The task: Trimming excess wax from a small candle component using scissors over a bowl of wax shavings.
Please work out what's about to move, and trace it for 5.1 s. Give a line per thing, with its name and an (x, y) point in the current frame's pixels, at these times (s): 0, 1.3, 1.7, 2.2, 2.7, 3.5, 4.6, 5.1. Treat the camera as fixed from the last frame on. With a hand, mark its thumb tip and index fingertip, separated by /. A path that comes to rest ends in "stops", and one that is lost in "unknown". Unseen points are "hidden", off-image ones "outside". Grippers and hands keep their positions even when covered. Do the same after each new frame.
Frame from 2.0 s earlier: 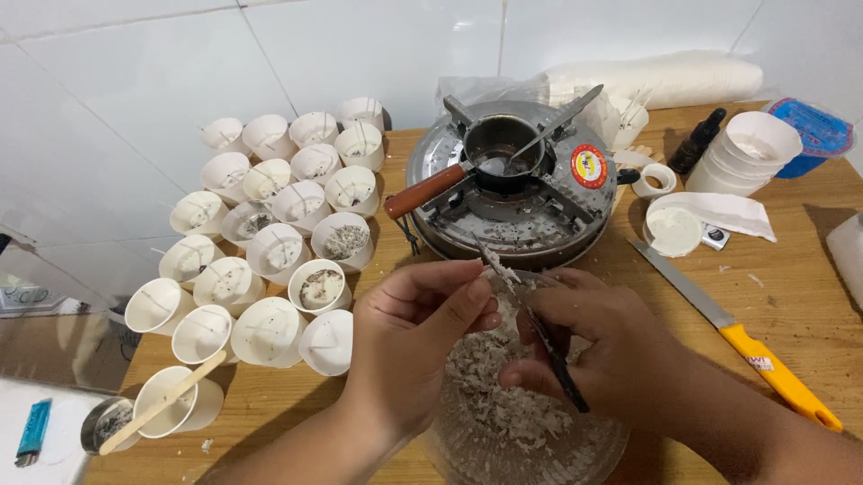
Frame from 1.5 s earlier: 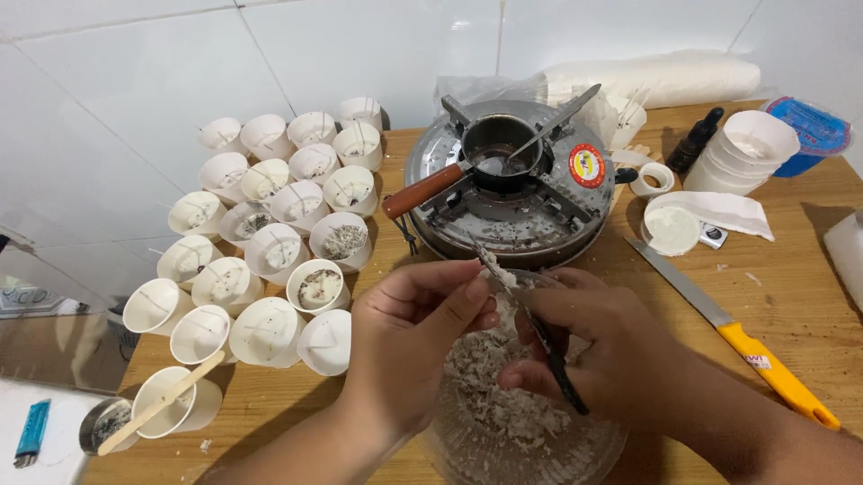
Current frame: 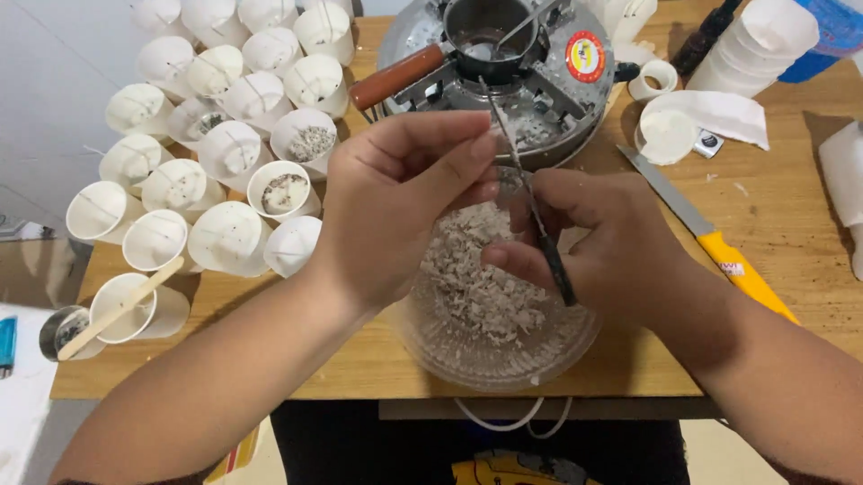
black-handled scissors: (529, 197) (517, 221) (517, 217) (518, 217) (518, 219) (518, 222) stops
small white wax piece: (495, 136) (473, 163) (472, 162) (470, 164) (469, 167) (471, 175) stops
left hand: (482, 148)/(485, 125) (462, 172)/(459, 159) (460, 175)/(458, 157) (459, 175)/(459, 156) (459, 177)/(456, 158) (461, 182)/(456, 164) (465, 186)/(453, 167) (464, 190)/(453, 169)
right hand: (490, 260)/(540, 242) (476, 276)/(521, 257) (479, 269)/(528, 254) (478, 273)/(525, 253) (479, 276)/(527, 259) (474, 280)/(523, 260) stops

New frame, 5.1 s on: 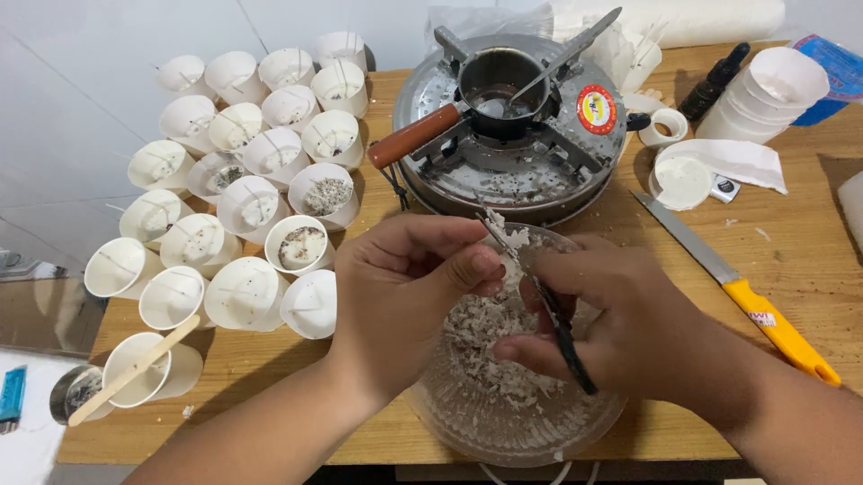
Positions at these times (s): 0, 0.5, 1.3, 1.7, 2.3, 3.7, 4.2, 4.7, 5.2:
black-handled scissors: (542, 292) (540, 291) (537, 284) (542, 274) (539, 282) (543, 293) stops
left hand: (487, 259)/(474, 236) (488, 257)/(470, 241) (493, 266)/(462, 253) (483, 246)/(461, 244) (487, 251)/(464, 244) (490, 252)/(464, 247) stops
right hand: (497, 350)/(550, 325) (494, 355)/(547, 323) (495, 340)/(546, 316) (511, 338)/(542, 315) (508, 349)/(545, 323) stops

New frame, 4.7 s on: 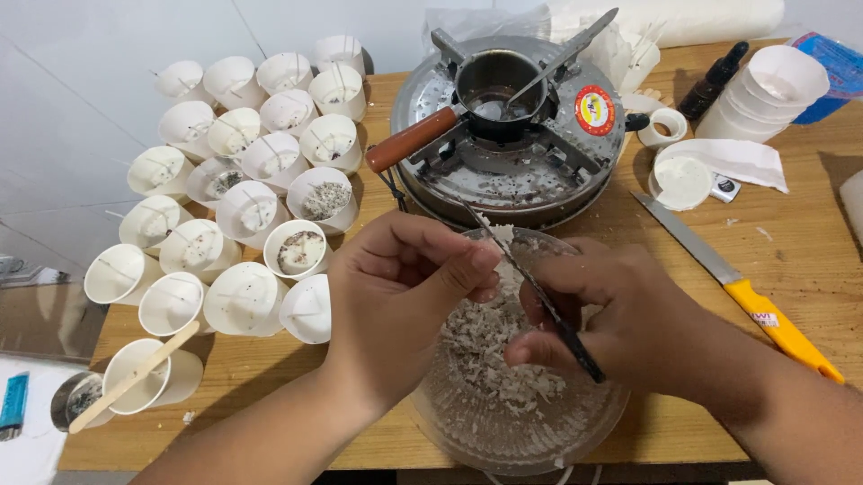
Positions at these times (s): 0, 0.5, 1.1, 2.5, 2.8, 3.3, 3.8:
left hand: (487, 256)/(464, 256) (489, 255)/(462, 255) (486, 252)/(462, 252) (481, 253)/(474, 226) (488, 254)/(481, 231) stops
right hand: (508, 358)/(544, 325) (510, 359)/(552, 326) (504, 352)/(539, 318) (505, 355)/(525, 309) (501, 354)/(537, 325) (504, 351)/(546, 322) (505, 350)/(547, 320)

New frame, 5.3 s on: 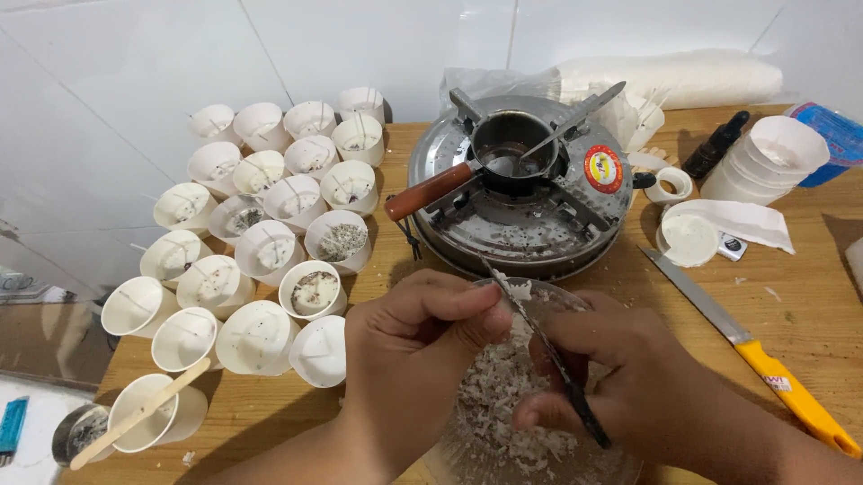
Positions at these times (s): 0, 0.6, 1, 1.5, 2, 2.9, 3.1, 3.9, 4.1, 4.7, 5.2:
left hand: (503, 318)/(493, 305) (501, 316)/(458, 315) (500, 317)/(458, 320) (500, 316)/(457, 318) (497, 314)/(455, 320) (493, 309)/(456, 317) (495, 310)/(458, 316) (494, 308)/(456, 322) stops
right hand: (512, 419)/(571, 385) (519, 419)/(560, 383) (518, 420)/(567, 386) (524, 428)/(569, 390) (520, 419)/(561, 384) (532, 422)/(557, 392) (527, 419)/(563, 391) (527, 426)/(553, 393) (520, 420)/(570, 392) stops

